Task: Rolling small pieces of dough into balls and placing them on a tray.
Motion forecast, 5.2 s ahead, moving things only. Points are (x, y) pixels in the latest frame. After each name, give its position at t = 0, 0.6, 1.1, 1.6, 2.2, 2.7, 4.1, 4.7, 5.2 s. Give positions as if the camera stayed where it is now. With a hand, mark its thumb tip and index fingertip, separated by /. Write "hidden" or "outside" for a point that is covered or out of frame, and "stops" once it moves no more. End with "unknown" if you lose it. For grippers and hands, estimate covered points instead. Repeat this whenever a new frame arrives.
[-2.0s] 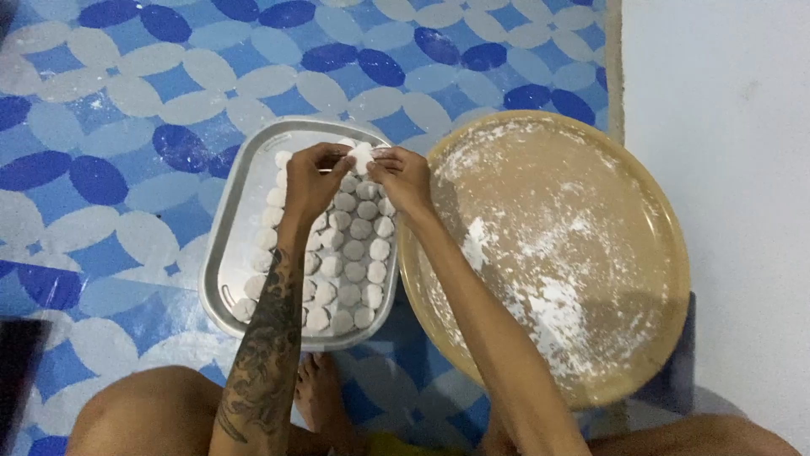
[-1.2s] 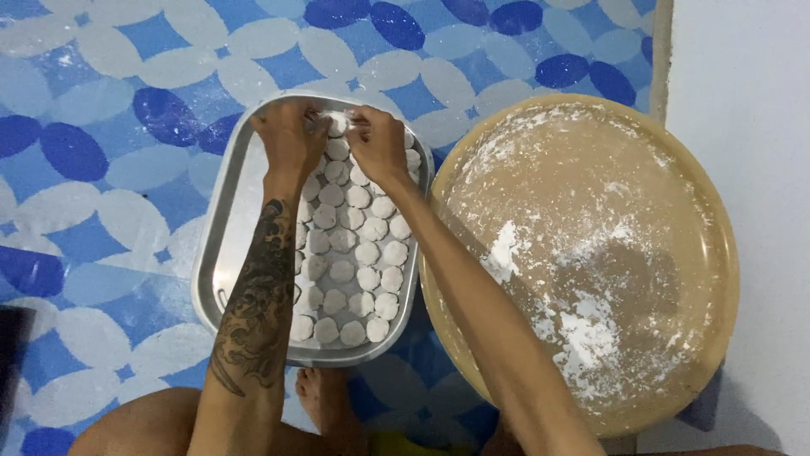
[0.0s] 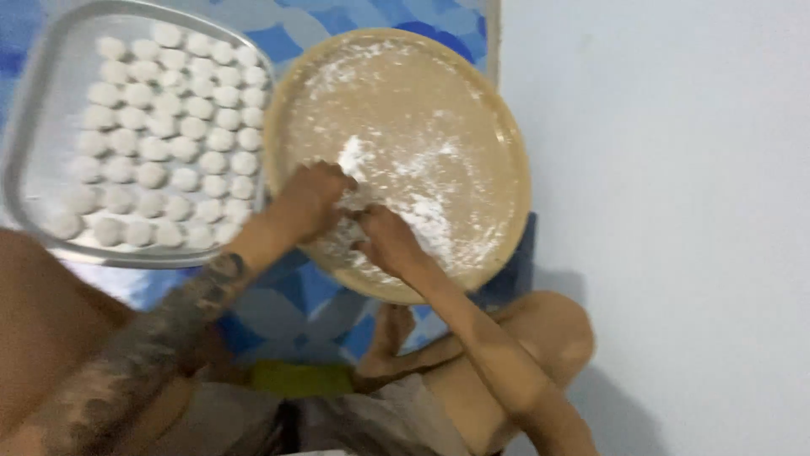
floured white dough piece: hidden (386, 209) (391, 211) (388, 208) (383, 202) (382, 204) (380, 200) (388, 208) (451, 205)
left hand: (342, 209)/(356, 191) (382, 221)/(382, 196) (389, 215)/(389, 199) (387, 202)/(390, 186) (383, 203)/(387, 189) (386, 207)/(387, 194) (372, 201)/(375, 191) (376, 210)/(379, 199) (336, 198)/(343, 184)
right hand: (349, 245)/(348, 215) (389, 212)/(395, 199) (392, 223)/(401, 198) (374, 228)/(394, 194) (385, 220)/(395, 195) (393, 201)/(395, 201) (397, 228)/(401, 190) (398, 221)/(388, 209) (450, 214)/(446, 200)

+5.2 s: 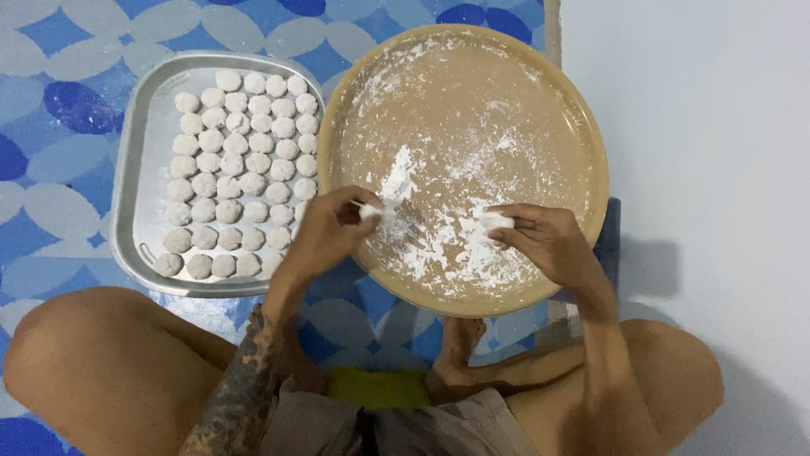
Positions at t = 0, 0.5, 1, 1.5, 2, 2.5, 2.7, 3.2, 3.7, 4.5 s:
floured white dough piece: (495, 222) (455, 218) (436, 220) (425, 210) (428, 190) (418, 189) (420, 180) stops
left hand: (374, 225)/(380, 209) (408, 252)/(414, 239) (386, 232)/(389, 216) (384, 230)/(389, 215) (378, 227)/(385, 212) (381, 227)/(386, 213) (379, 228)/(387, 213) (378, 226)/(385, 213) stops
right hand: (495, 232)/(489, 217) (451, 225)/(450, 208) (435, 225)/(435, 215) (424, 212)/(423, 202) (423, 200)/(430, 184) (412, 199)/(417, 188) (417, 191)/(421, 177) stops

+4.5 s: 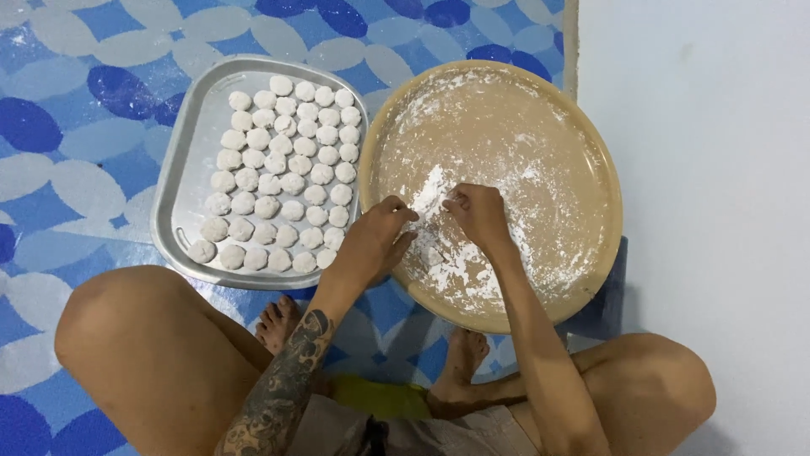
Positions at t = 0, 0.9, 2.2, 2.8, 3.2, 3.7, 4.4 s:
floured white dough piece: (445, 198) (447, 199) (445, 206) (453, 205) (467, 232) (470, 229) (472, 241)
left hand: (410, 234)/(417, 222) (412, 236)/(420, 223) (411, 235)/(418, 224) (414, 236)/(421, 224) (455, 248)/(464, 217) (470, 238)/(467, 213) (477, 238)/(481, 224)
right hand: (444, 208)/(448, 200) (450, 201)/(450, 199) (443, 218)/(451, 209) (443, 209)/(454, 199) (462, 229)/(471, 232) (479, 232)/(482, 232) (478, 236)/(475, 236)

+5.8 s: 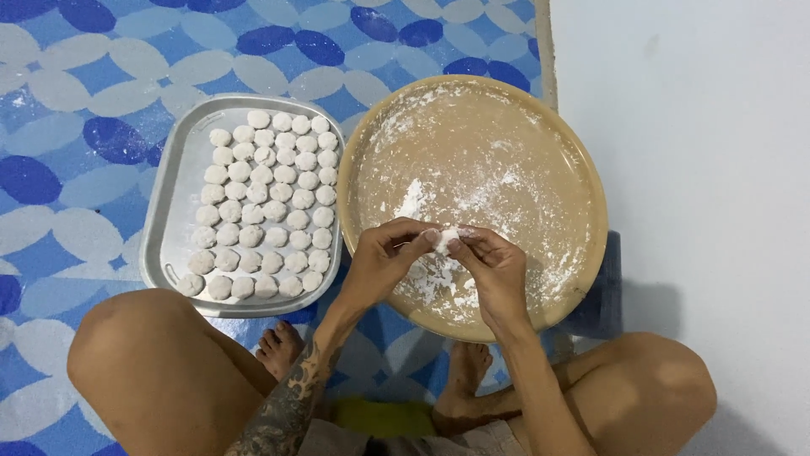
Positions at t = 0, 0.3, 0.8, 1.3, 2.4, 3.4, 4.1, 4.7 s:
floured white dough piece: (445, 238) (443, 239) (444, 238) (443, 237) (440, 240) (439, 248) (437, 241) (433, 250)
left hand: (437, 235)/(440, 229) (437, 239)/(440, 225) (439, 247)/(441, 222) (436, 245)/(442, 226) (435, 244)/(439, 218) (434, 249)/(441, 219) (434, 238)/(440, 225) (442, 256)/(444, 242)
right hand: (448, 243)/(455, 229) (448, 241)/(444, 232) (446, 246)/(447, 234) (447, 247)/(450, 227) (439, 252)/(450, 243) (442, 252)/(450, 242) (450, 250)/(452, 241) (431, 258)/(442, 253)

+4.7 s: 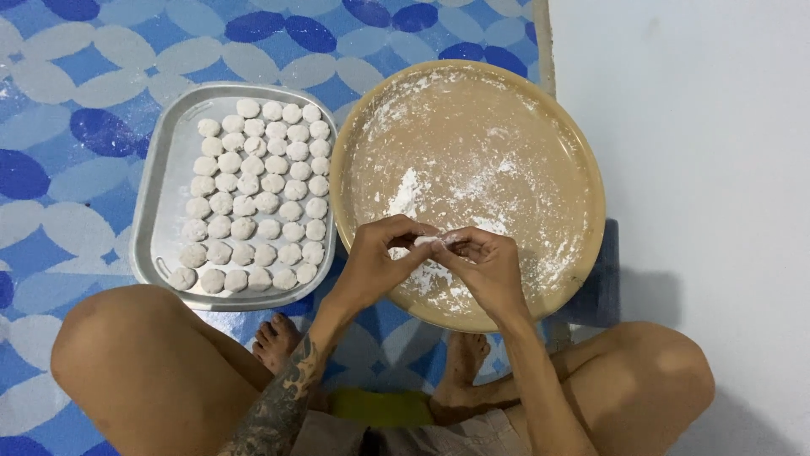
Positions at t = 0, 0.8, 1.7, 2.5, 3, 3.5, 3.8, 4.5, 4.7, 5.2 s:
floured white dough piece: (428, 241) (436, 235) (438, 242) (437, 231) (437, 225) (434, 229) (441, 232) (438, 229) (441, 229) (434, 232)
left hand: (436, 247)/(439, 233) (433, 236)/(440, 213) (433, 242)/(439, 232) (434, 234)/(437, 217) (436, 233)/(430, 214) (429, 226)/(429, 215) (434, 232)/(430, 229) (432, 231)/(435, 217) stops
right hand: (426, 249)/(437, 244) (441, 234)/(446, 226) (444, 241)/(453, 231) (436, 236)/(447, 228) (440, 236)/(447, 224) (432, 240)/(444, 223) (443, 234)/(456, 226) (436, 236)/(443, 224) (440, 235)/(447, 226) (436, 240)/(442, 232)

